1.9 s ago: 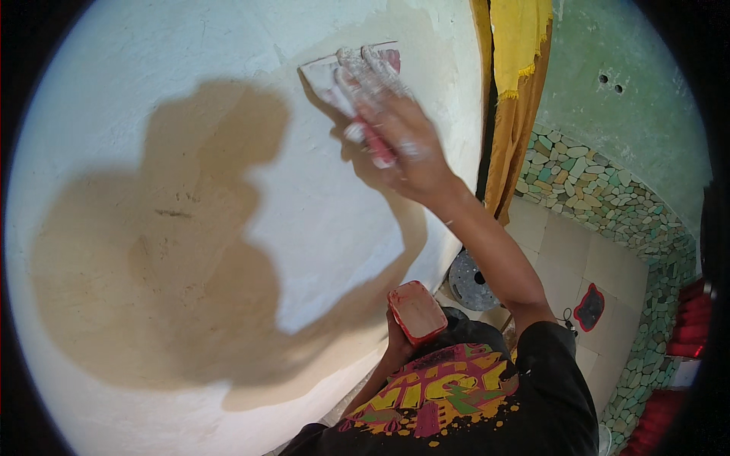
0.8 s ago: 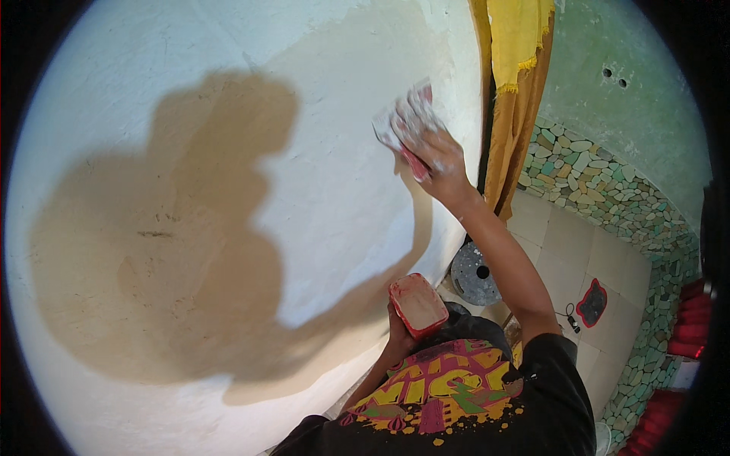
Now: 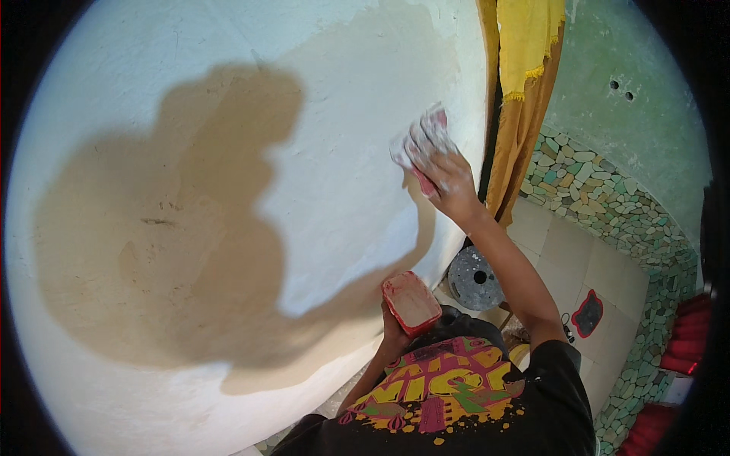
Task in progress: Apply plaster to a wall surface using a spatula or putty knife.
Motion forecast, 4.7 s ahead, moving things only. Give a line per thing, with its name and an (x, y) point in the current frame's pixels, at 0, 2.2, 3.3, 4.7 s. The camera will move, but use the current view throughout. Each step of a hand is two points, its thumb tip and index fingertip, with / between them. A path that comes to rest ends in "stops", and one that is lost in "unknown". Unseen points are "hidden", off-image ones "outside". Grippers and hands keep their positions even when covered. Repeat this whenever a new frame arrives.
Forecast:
red putty scraper: (420, 146) (452, 250) (344, 92) (390, 167)
red plaster tub: (412, 303) (422, 291) (415, 306) (414, 307)
left hand: (385, 291)/(411, 279) (401, 279)/(425, 256) (383, 304)/(408, 283) (384, 302)/(408, 284)
right hand: (420, 175)/(411, 145) (467, 254)/(458, 227) (383, 126)/(340, 93) (412, 191)/(379, 174)

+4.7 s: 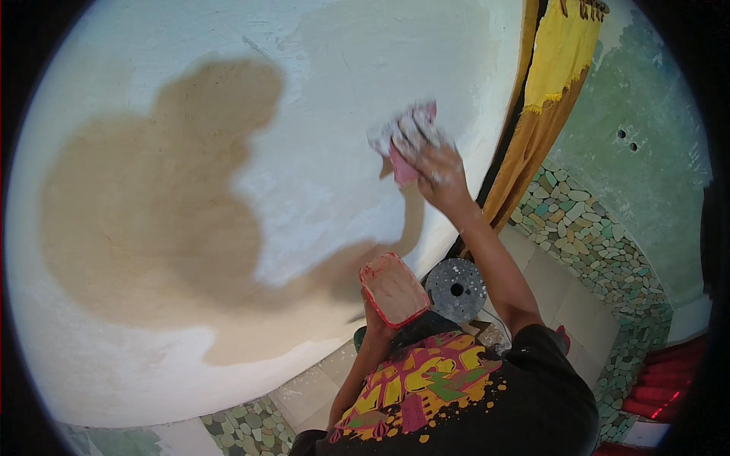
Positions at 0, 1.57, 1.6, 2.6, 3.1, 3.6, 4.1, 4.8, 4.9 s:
red putty scraper: (404, 139) (414, 42) (412, 38) (432, 106) (416, 136) (444, 57) (419, 43) (366, 81) (376, 109)
red plaster tub: (395, 290) (397, 296) (398, 296) (400, 297) (406, 296) (407, 292) (408, 294) (414, 294) (416, 296)
left hand: (366, 278)/(392, 266) (369, 282)/(398, 269) (369, 282)/(398, 269) (373, 281)/(402, 271) (380, 277)/(411, 273) (384, 272)/(413, 268) (383, 273)/(415, 269) (390, 276)/(419, 272) (393, 277)/(422, 272)
right hand: (418, 167)/(394, 140) (402, 76)/(397, 51) (409, 62)/(405, 36) (427, 129)/(415, 85) (423, 160)/(410, 132) (451, 80)/(445, 53) (428, 75)/(415, 32) (367, 127)/(349, 79) (379, 145)/(364, 100)

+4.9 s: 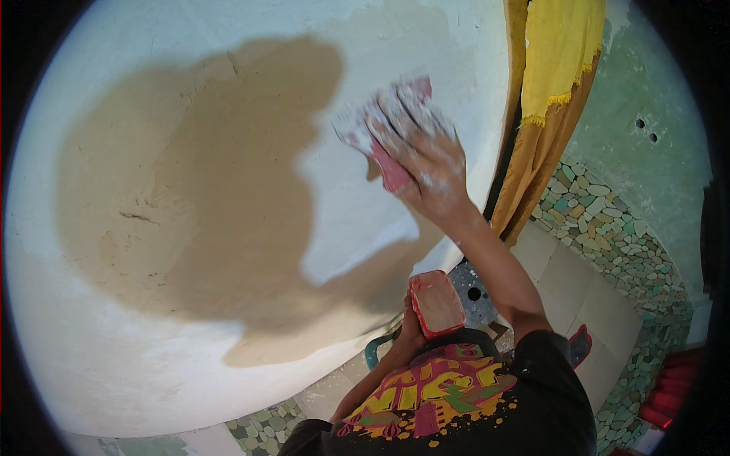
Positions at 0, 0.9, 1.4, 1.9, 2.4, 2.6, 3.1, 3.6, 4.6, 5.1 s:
red putty scraper: (386, 128) (316, 223) (382, 89) (436, 161) (341, 223) (396, 179) (420, 189) (470, 79) (415, 207) (465, 53)
red plaster tub: (437, 303) (439, 322) (441, 304) (445, 307) (441, 319) (437, 308) (447, 307) (446, 305) (444, 310) (430, 320)
left hand: (414, 285)/(442, 280) (408, 288)/(437, 281) (415, 289)/(446, 284) (421, 291)/(449, 284) (416, 295)/(442, 286) (412, 296)/(438, 286) (424, 292)/(451, 286) (422, 290)/(450, 284) (420, 294)/(449, 288) (405, 304)/(435, 297)
right hand: (391, 162)/(371, 121) (341, 257)/(294, 217) (402, 131)/(375, 84) (446, 185)/(435, 154) (354, 242)/(326, 201) (401, 217)/(385, 168) (420, 218)/(408, 191) (469, 97)/(468, 70) (412, 226)/(408, 203) (474, 76)/(469, 53)

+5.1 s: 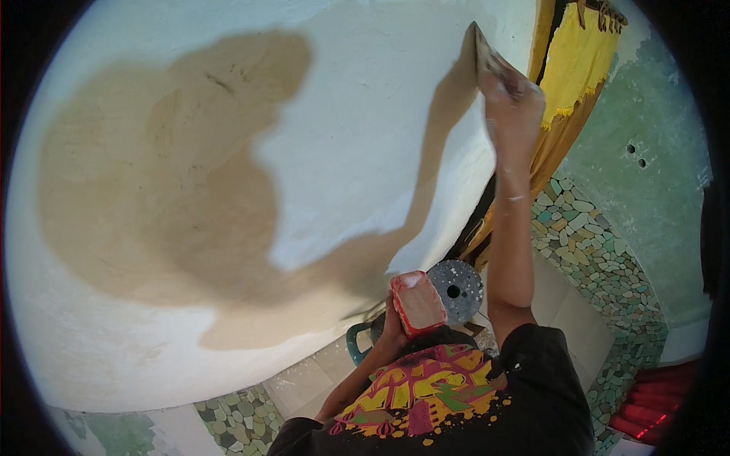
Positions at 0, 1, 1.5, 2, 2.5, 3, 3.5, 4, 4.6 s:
red putty scraper: (488, 59) (412, 193) (452, 81) (455, 75) (470, 194) (388, 129) (479, 82) (465, 81) (494, 45)
red plaster tub: (417, 303) (396, 313) (389, 306) (386, 306) (391, 305) stops
left hand: (394, 287)/(424, 281) (374, 296)/(400, 288) (365, 291)/(394, 285) (365, 287)/(391, 282) (370, 286)/(396, 282) (366, 287)/(396, 282) (365, 288)/(395, 283) (369, 291)/(397, 287) (370, 293)/(399, 288)
right hand: (492, 79)/(490, 59) (414, 207)/(406, 186) (441, 110)/(451, 86) (443, 105)/(442, 72) (464, 204)/(466, 186) (386, 160)/(384, 125) (504, 85)/(499, 75) (462, 98)/(461, 79) (494, 68)/(484, 37)

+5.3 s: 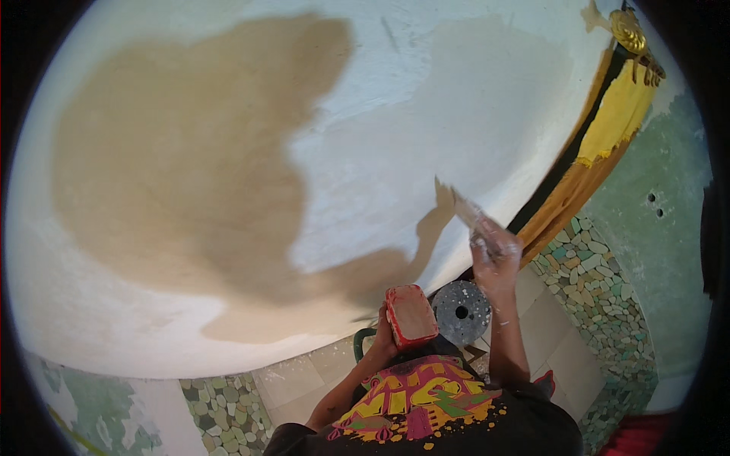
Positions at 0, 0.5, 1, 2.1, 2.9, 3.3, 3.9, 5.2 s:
red putty scraper: (468, 214) (384, 121) (416, 237) (324, 130) (413, 266) (392, 312) (393, 307) (398, 149)
red plaster tub: (411, 316) (412, 318) (408, 316) (407, 316) (397, 319) (381, 321) (378, 319) (379, 308)
left hand: (386, 299)/(414, 293) (389, 302)/(415, 295) (380, 303)/(408, 293) (380, 303)/(406, 293) (363, 308)/(390, 290) (348, 315)/(371, 292) (341, 310)/(369, 288) (345, 304)/(370, 280)
right hand: (472, 240)/(470, 218) (380, 163)/(362, 112) (433, 265)/(416, 241) (338, 189)/(302, 140) (425, 272)/(415, 248) (397, 317)/(395, 301) (401, 300)/(394, 291) (415, 174)/(392, 138)

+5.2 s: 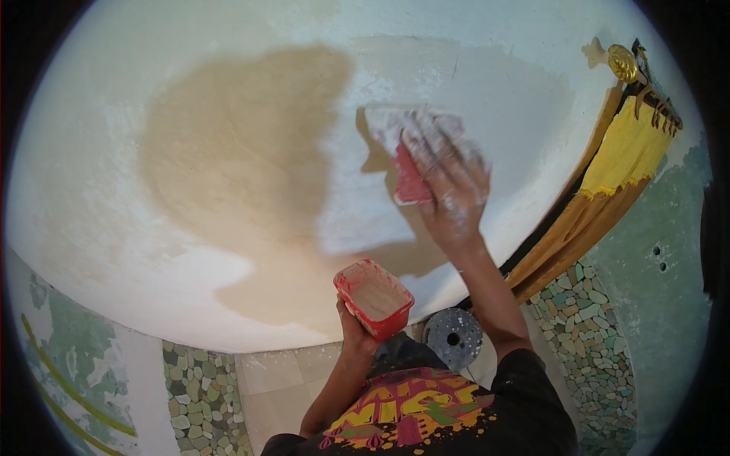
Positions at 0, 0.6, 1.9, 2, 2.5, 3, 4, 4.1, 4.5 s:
red putty scraper: (411, 146) (399, 159) (383, 134) (379, 97) (367, 125) (343, 156) (309, 156) (325, 92) (313, 181)
red plaster tub: (374, 299) (374, 302) (381, 310) (383, 308) (382, 309) (386, 308) (394, 302) stops
left hand: (344, 288)/(372, 271) (349, 291)/(373, 277) (353, 297)/(382, 286) (354, 295)/(384, 284) (352, 297)/(381, 286) (354, 295)/(387, 283) (361, 287)/(393, 275) stops
right hand: (422, 170)/(406, 136) (412, 191)/(395, 146) (393, 165)/(368, 132) (393, 129)/(366, 102) (384, 163)/(355, 134) (358, 197)/(322, 165) (332, 183)/(298, 149) (348, 125)/(316, 83) (342, 202)/(295, 183)

